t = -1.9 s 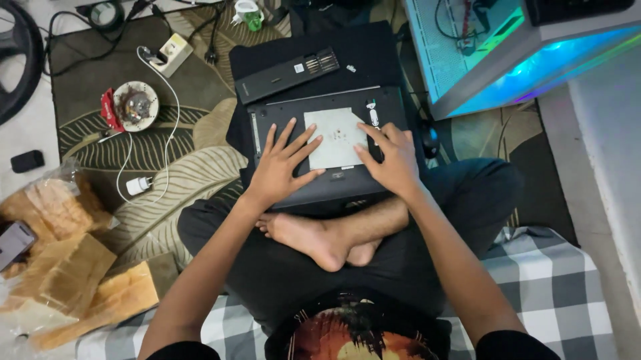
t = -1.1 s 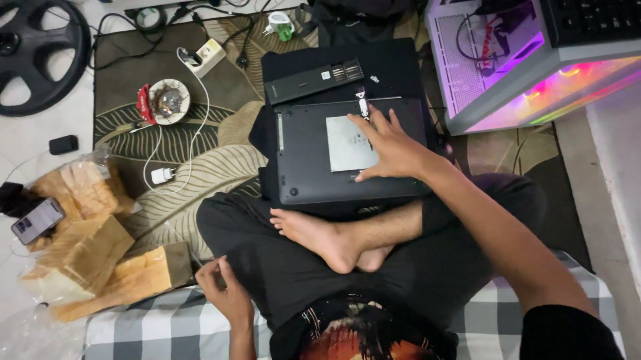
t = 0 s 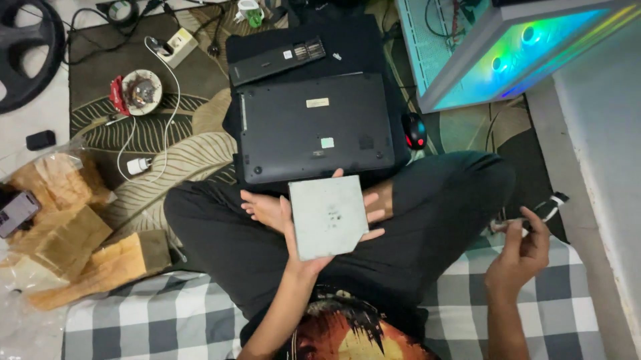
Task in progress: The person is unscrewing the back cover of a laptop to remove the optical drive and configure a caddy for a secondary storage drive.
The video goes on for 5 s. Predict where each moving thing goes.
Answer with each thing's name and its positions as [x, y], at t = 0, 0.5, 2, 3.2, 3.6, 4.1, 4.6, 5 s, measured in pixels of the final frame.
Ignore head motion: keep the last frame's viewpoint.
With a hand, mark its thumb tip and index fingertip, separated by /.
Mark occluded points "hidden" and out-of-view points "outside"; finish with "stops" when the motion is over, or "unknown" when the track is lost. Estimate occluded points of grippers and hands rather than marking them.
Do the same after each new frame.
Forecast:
silver optical drive: [327, 216] [296, 236] [397, 217] [309, 96] [295, 58] [304, 38] [316, 53] [316, 60]
black and white screwdriver: [533, 216] hidden [490, 228] [499, 229] [493, 232] [489, 236] [495, 230] [505, 224]
left hand: [284, 197]/[340, 169] [237, 216]/[303, 181] [330, 183]/[394, 155] [266, 76]/[318, 55] [253, 45]/[290, 37] [286, 26]/[289, 21] [303, 45]/[289, 22] [303, 50]/[287, 27]
right hand: [513, 224]/[518, 210] [469, 258]/[475, 236] [475, 249]/[481, 234] [487, 247]/[488, 235] [486, 253]/[488, 242] [481, 259]/[483, 245] [486, 255]/[486, 237] [495, 224]/[501, 206]

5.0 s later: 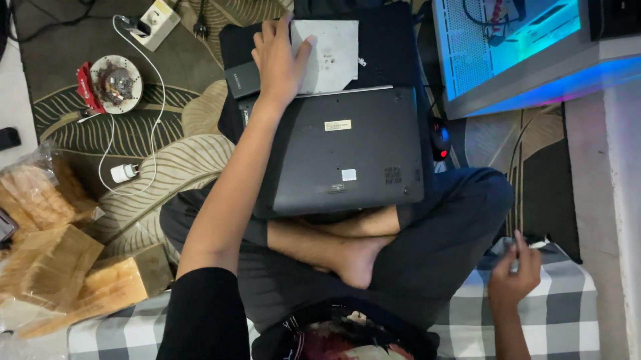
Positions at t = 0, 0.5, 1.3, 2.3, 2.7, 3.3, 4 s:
black and white screwdriver: [525, 251] [482, 102] [438, 67] [419, 70] [352, 71] [338, 85] [339, 85]
left hand: [308, 43]/[288, 12] [270, 145]/[259, 120] [271, 157]/[260, 133] stops
right hand: [513, 249]/[522, 232] [443, 104]/[521, 95] [415, 80]/[458, 54] [407, 80]/[437, 57] [342, 87]/[373, 53] [330, 94]/[336, 68] [331, 92]/[338, 66]

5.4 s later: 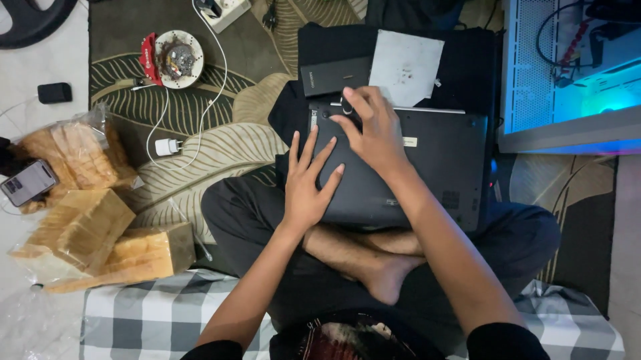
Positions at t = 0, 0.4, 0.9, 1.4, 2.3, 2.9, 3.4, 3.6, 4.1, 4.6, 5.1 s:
black and white screwdriver: [348, 104] [352, 100] [325, 80] [317, 88] [412, 93] [418, 172] [411, 182] [413, 184] [417, 189] stops
left hand: [341, 167]/[335, 139] [353, 164]/[335, 138] [356, 163]/[335, 144] [357, 162]/[335, 145] [359, 161]/[339, 140] [332, 179]/[327, 179] [386, 242]/[366, 248] [379, 241]/[362, 235] [408, 266]/[390, 237] [412, 260]/[386, 244] [412, 260]/[397, 238]
right hand: [338, 113]/[347, 85] [344, 109]/[361, 81] [318, 100]/[330, 63] [313, 105]/[317, 69] [387, 110]/[438, 81] [407, 181]/[441, 162] [394, 186]/[419, 173] [400, 186]/[425, 172] [398, 189]/[425, 177] [396, 189]/[427, 180] [393, 194]/[423, 186]

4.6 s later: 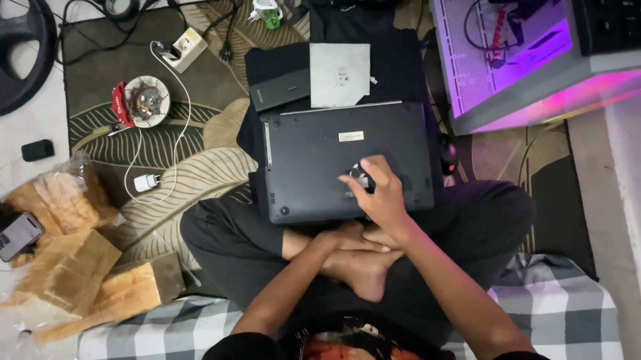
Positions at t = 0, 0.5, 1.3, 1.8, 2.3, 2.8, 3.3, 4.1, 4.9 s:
black and white screwdriver: [361, 175] [356, 176] [357, 184] [449, 174] [452, 172] [450, 170] [464, 180] [440, 205] [395, 209]
left hand: [387, 249]/[364, 239] [386, 249]/[377, 232] [390, 244]/[377, 231] [394, 250]/[374, 229] [385, 250]/[369, 232] [334, 257]/[342, 250] [309, 163]/[307, 144] stops
right hand: [344, 178]/[363, 163] [342, 183]/[357, 168] [346, 186]/[360, 178] [427, 173]/[478, 171] [434, 171]/[478, 162] [431, 177]/[466, 160] [436, 180]/[471, 178] [427, 206]/[459, 196] [382, 208]/[401, 196]

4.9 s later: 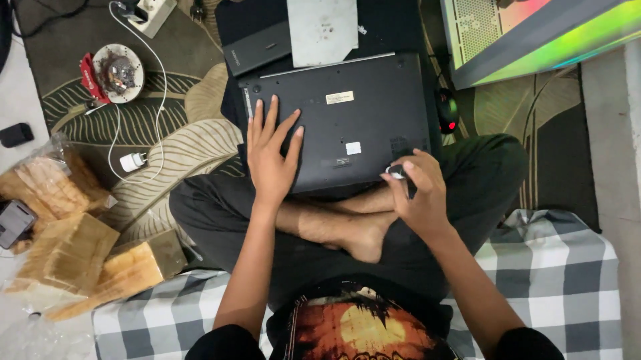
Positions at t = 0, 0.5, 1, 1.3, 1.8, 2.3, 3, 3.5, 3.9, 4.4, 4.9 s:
black and white screwdriver: [398, 173] [396, 176] [327, 180] [326, 181] [329, 186] [263, 192] [258, 196] [261, 135] [245, 139] [235, 146] [418, 101]
left hand: [302, 128]/[299, 112] [300, 129]/[299, 114] [266, 138]/[268, 120] [264, 182]/[265, 114] [260, 181]/[266, 105] [261, 179]/[266, 107] [258, 183]/[265, 109] [259, 185]/[263, 107] [259, 186]/[263, 109] [260, 187]/[261, 117] [263, 140]/[254, 116]
right hand: [384, 172]/[403, 159] [383, 177]/[406, 166] [322, 184]/[325, 168] [322, 185]/[315, 175] [327, 187]/[327, 175] [267, 198]/[257, 182] [264, 198]/[247, 194] [262, 147]/[263, 117] [244, 153]/[230, 129] [233, 155]/[218, 135] [399, 96]/[404, 86]

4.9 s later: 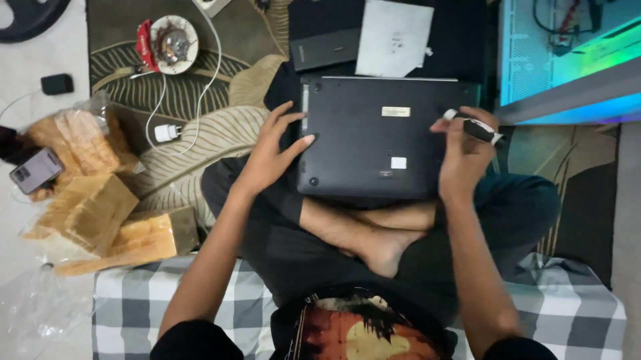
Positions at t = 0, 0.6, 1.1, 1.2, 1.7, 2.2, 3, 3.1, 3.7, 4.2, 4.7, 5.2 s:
black and white screwdriver: [473, 127] [489, 124] [623, 153] [580, 157] [501, 154] [497, 154] [409, 137] [410, 137] [408, 143] [409, 143] [390, 142] [400, 136]
black laptop back cover: [391, 137] [387, 135] [321, 91] [214, 76] [245, 64] [280, 83] stops
left hand: [311, 137]/[305, 113] [316, 113]/[309, 115] [238, 174]/[229, 149] [202, 176]/[181, 157] [260, 127]/[257, 129] [289, 147]/[282, 106] [384, 221]/[390, 218] [391, 222]/[394, 216] [406, 213]/[394, 203] [391, 193]/[373, 205] [417, 216]/[394, 208] [430, 214]/[408, 214]
right hand: [455, 119]/[460, 110] [477, 117]/[473, 109] [627, 157]/[628, 137] [575, 148]/[582, 136] [495, 144]/[493, 137] [485, 143]/[488, 134] [397, 137]/[405, 134] [398, 136]/[405, 134] [391, 135]/[402, 136] [393, 138]/[404, 138] [371, 141]/[386, 136] [375, 137]/[395, 131]

